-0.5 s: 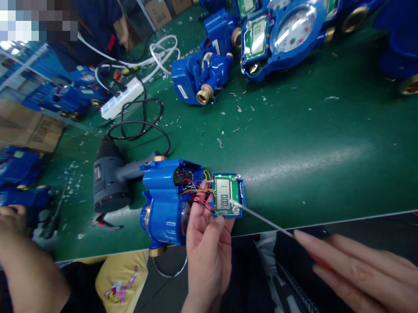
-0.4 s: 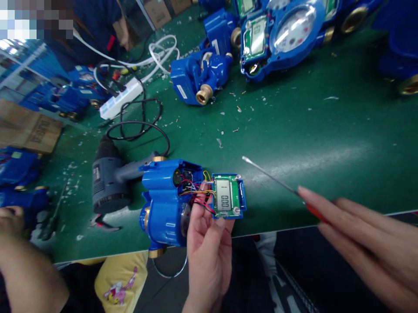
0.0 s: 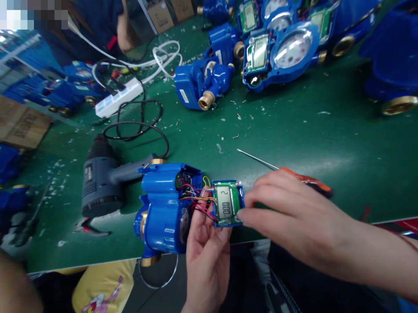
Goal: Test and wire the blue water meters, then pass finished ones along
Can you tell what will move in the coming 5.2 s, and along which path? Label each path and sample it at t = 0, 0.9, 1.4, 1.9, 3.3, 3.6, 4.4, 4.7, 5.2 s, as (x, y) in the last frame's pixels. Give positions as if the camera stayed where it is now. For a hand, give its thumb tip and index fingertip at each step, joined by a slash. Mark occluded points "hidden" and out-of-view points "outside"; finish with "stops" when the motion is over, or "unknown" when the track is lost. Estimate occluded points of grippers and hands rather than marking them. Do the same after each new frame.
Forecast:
left hand: (222, 225)/(206, 197) (211, 216)/(207, 198) (210, 214)/(207, 197) (211, 216)/(207, 196) (250, 226)/(216, 191) (252, 219)/(218, 196) (254, 226)/(222, 201) (250, 220)/(222, 199) (247, 220)/(218, 199)
right hand: (253, 214)/(246, 216) (224, 225)/(229, 227) (224, 229)/(230, 227) (221, 227)/(231, 227) (225, 214)/(233, 222) (220, 218)/(229, 227) (220, 217)/(233, 229) (223, 214)/(228, 223) (219, 228)/(227, 231)

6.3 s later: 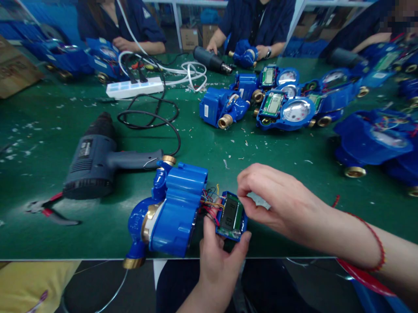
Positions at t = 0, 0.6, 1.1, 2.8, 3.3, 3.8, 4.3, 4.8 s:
blue water meter with wired LCD module: (180, 209) (184, 208) (180, 210) (194, 213) (185, 211) (186, 208) stops
red and grey cutting pliers: (49, 210) (49, 210) (49, 210) outside hidden (274, 233) (257, 239) (252, 242)
left hand: (244, 229)/(219, 207) (245, 235)/(214, 207) (243, 237)/(216, 208) outside (213, 201)/(228, 197) (203, 200)/(228, 192) (205, 201)/(231, 197) (205, 201)/(230, 200)
right hand: (244, 193)/(245, 202) (242, 218)/(241, 221) (220, 229)/(230, 240) outside/(10, 240) unknown

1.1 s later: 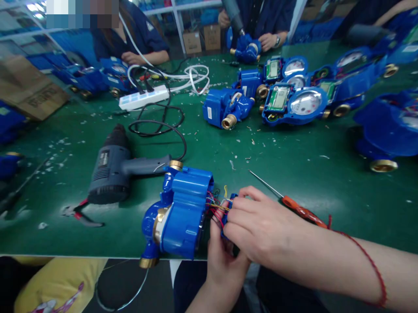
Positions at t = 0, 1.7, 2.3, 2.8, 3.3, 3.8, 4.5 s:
blue water meter with wired LCD module: (188, 212) (203, 215) (193, 214) (193, 211) stops
red and grey cutting pliers: (79, 214) (18, 244) hidden (282, 237) (262, 243) (257, 246) (262, 246)
left hand: (253, 240)/(224, 209) outside (219, 203)/(234, 198) (209, 202)/(234, 194) (211, 204)/(236, 199) (211, 203)/(236, 202) (221, 207)/(232, 199)
right hand: (226, 231)/(237, 243) (32, 256)/(52, 239) unknown

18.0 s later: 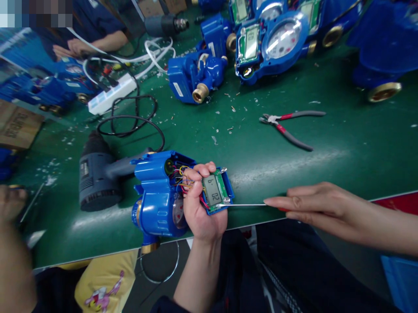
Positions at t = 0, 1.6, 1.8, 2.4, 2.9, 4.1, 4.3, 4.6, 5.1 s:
orange-handled screwdriver: (278, 205) (273, 208) (272, 208) (274, 201) (274, 200) (271, 206) stops
left hand: (200, 180)/(200, 182) (193, 184)/(193, 188) (194, 183)/(193, 187) (192, 182)/(191, 188) stops
right hand: (290, 213)/(264, 203) (290, 217)/(262, 205) (291, 215)/(264, 203) (296, 203)/(268, 200) (294, 200)/(267, 197) (292, 213)/(262, 202) (290, 211)/(262, 201) (289, 210)/(262, 201) (287, 213)/(261, 204)

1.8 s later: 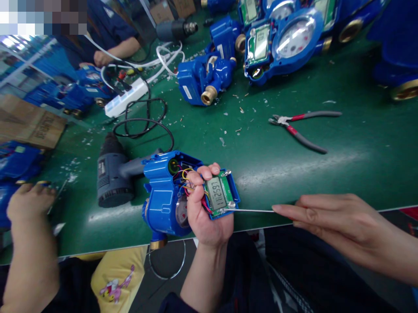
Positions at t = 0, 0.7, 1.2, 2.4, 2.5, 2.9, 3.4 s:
orange-handled screwdriver: (282, 212) (284, 205) (284, 204) (280, 210) stops
right hand: (302, 220)/(274, 206) (308, 208)/(278, 204) (306, 204)/(277, 201) (303, 218)/(272, 206) (301, 216)/(271, 204) (300, 215)/(271, 204) (298, 218)/(270, 207)

